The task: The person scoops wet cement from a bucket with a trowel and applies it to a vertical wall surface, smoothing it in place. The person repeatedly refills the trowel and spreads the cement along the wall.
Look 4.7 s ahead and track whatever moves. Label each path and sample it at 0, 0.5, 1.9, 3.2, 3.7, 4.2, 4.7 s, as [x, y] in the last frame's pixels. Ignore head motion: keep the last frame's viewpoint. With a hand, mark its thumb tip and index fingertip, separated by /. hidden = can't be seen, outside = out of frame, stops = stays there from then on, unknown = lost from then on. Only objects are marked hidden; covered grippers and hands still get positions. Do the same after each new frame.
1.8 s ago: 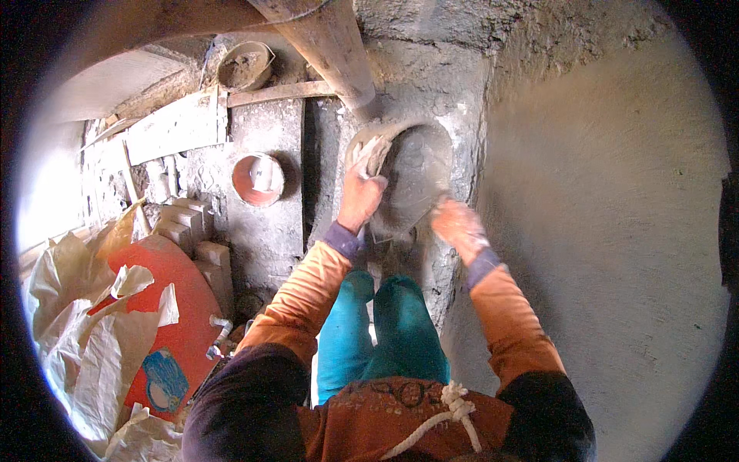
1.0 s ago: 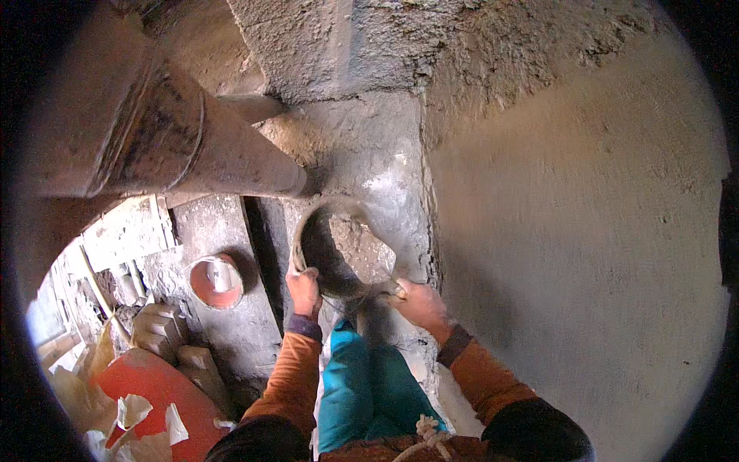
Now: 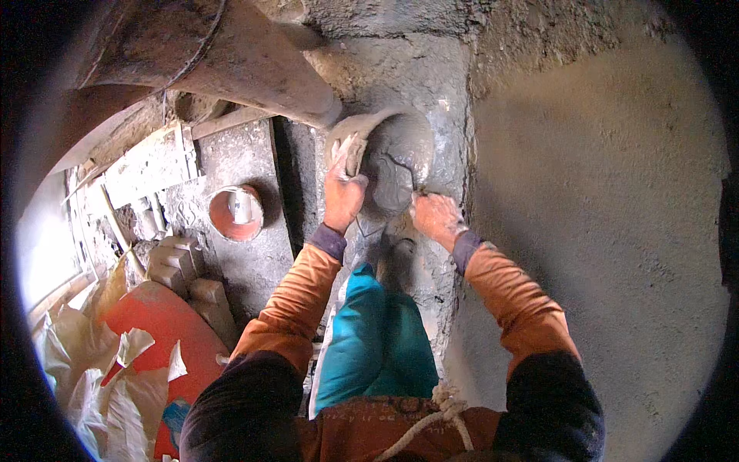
cement-coated grey bucket: [381, 159] [353, 183] [384, 160] [399, 147] [350, 193] [327, 207] [394, 158]
wooden-handled steel trowel: [401, 188] [403, 183] [421, 176] [413, 185] [397, 163] [462, 168] [400, 202]
left hand: [361, 181]/[356, 142] [330, 202]/[321, 175] [352, 183]/[349, 154] [376, 176]/[371, 122] [327, 212]/[320, 186] [303, 228]/[295, 198] [362, 186]/[358, 137]
right hand: [413, 207]/[420, 205] [418, 211]/[426, 205] [433, 205]/[440, 202] [427, 217]/[431, 205] [422, 185]/[427, 187] [475, 186]/[480, 197] [418, 232]/[423, 220]

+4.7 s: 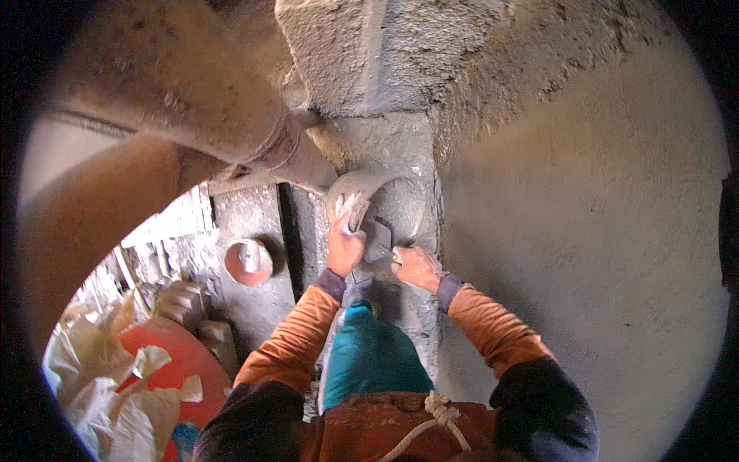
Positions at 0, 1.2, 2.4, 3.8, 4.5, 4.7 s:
cement-coated grey bucket: [378, 214] [375, 237] [335, 264] [319, 276] [398, 214] [397, 218]
wooden-handled steel trowel: [383, 245] [421, 234] [401, 203] [500, 135] [439, 207] [409, 241]
left hand: [358, 232]/[355, 201] [353, 247]/[352, 212] [317, 276]/[307, 249] [303, 294]/[295, 277] [382, 244]/[384, 198] [374, 232]/[373, 185]
right hand: [397, 264]/[400, 257] [430, 258]/[432, 258] [428, 204]/[428, 210] [495, 161]/[489, 164] [462, 234]/[465, 229] [423, 261]/[430, 253]

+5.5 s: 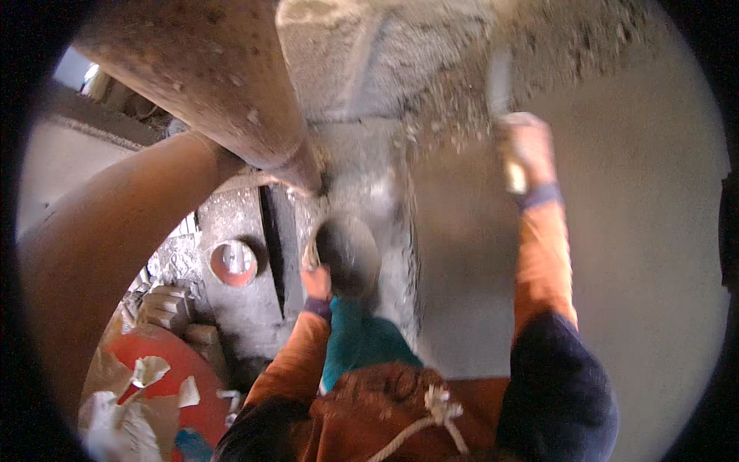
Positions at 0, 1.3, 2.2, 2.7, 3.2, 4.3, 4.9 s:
cement-coated grey bucket: [344, 256] [386, 189] [367, 220] [382, 201] [299, 273] [290, 266] [338, 263]
wooden-handled steel trowel: [501, 107] [399, 221] [446, 216] [387, 232] [453, 96] [469, 146] [391, 225]
left hand: [323, 265]/[313, 243] [358, 207]/[349, 178] [348, 233]/[342, 202] [355, 224]/[349, 192] [278, 281]/[273, 270] [273, 291]/[264, 279] [323, 278]/[312, 245]
right hand: [507, 117]/[504, 123] [408, 243]/[416, 239] [457, 244]/[456, 248] [401, 256]/[407, 248] [453, 110]/[451, 116] [456, 161]/[459, 167] [401, 256]/[404, 251]

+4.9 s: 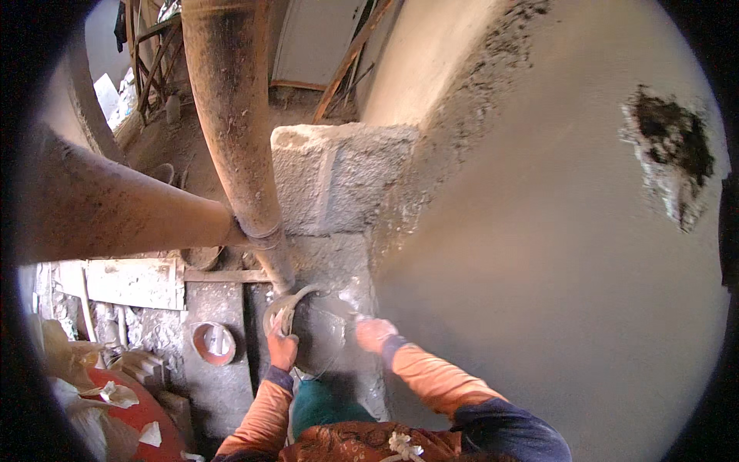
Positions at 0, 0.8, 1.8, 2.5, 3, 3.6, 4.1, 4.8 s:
cement-coated grey bucket: [306, 328] [298, 321] [291, 342] [231, 366] [200, 366] [247, 347] [246, 357] [265, 352]
wooden-handled steel trowel: [351, 306] [327, 349] [334, 333] [386, 302] [386, 301] [274, 320] [281, 370] [315, 373]
left hand: [293, 338]/[287, 312] [273, 343]/[265, 317] [273, 353]/[266, 321] [217, 391]/[201, 374] [186, 389]/[175, 381] [226, 364]/[208, 339] [240, 377]/[222, 345] [246, 381]/[232, 357]
right hand: [359, 330]/[362, 328] [348, 371]/[352, 367] [347, 354]/[353, 351] [389, 294]/[388, 296] [398, 296]/[391, 311] [293, 351]/[293, 342] [300, 379]/[304, 377] [331, 400]/[332, 392]

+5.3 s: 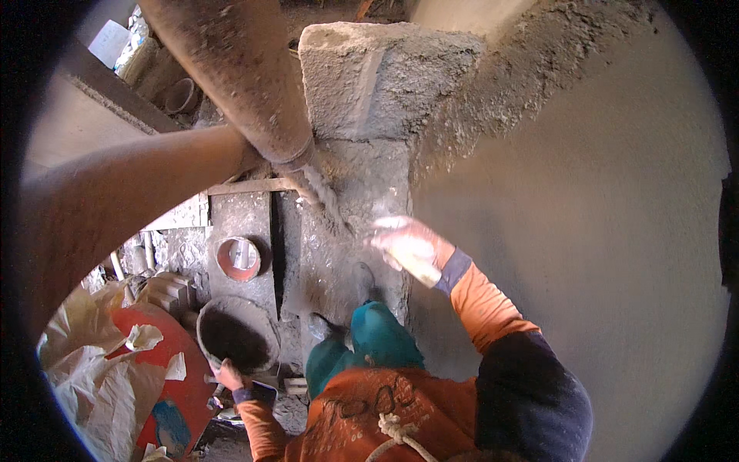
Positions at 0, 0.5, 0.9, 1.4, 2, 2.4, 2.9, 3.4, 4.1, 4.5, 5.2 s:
cement-coated grey bucket: [238, 335] [247, 290] [276, 275] [263, 291] [233, 319] [214, 309] [216, 326] [164, 303] [143, 260] [139, 214] [167, 61]
wooden-handled steel trowel: [358, 232] [500, 142] [331, 257] [310, 294] [410, 245] [351, 303] [407, 315] [374, 277] [280, 257] [293, 281] [240, 181]
left hand: [227, 359]/[215, 350] [235, 319]/[216, 300] [271, 297]/[264, 265] [247, 316]/[233, 297] [219, 338]/[221, 336] [200, 334]/[199, 330] [207, 345]/[206, 344] [157, 324]/[148, 321] [140, 266]/[142, 269] [134, 222]/[134, 228] [156, 80]/[160, 72]
right hand: [376, 239]/[370, 239] [505, 163]/[499, 170] [339, 285]/[339, 273] [337, 313]/[334, 308] [405, 251]/[406, 253] [355, 316]/[363, 320] [409, 329]/[412, 324] [380, 289]/[387, 291] [280, 269]/[290, 271] [294, 298]/[298, 300] [222, 206]/[226, 201]

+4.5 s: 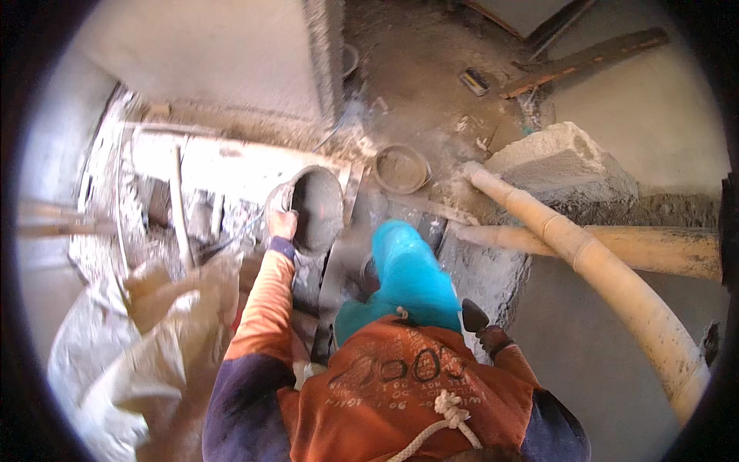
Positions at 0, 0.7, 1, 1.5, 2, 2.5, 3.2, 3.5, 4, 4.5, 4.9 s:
cement-coated grey bucket: [309, 209] [430, 43] [432, 27] [450, 50] outside stops
wooden-handled steel trowel: [476, 320] [484, 231] [496, 179] [496, 116] [470, 174] [603, 129] hidden hidden hidden hidden hidden
left hand: [293, 214]/[287, 221] [373, 46]/[372, 38] [392, 41]/[390, 39] [425, 48]/[413, 46] outside [596, 11]/[601, 10] outside outside outside outside unknown
right hand: [478, 335]/[476, 336] [471, 253]/[472, 248] [489, 188]/[488, 197] [493, 118]/[493, 122] [452, 170]/[453, 175] [574, 100]/[580, 119] unknown

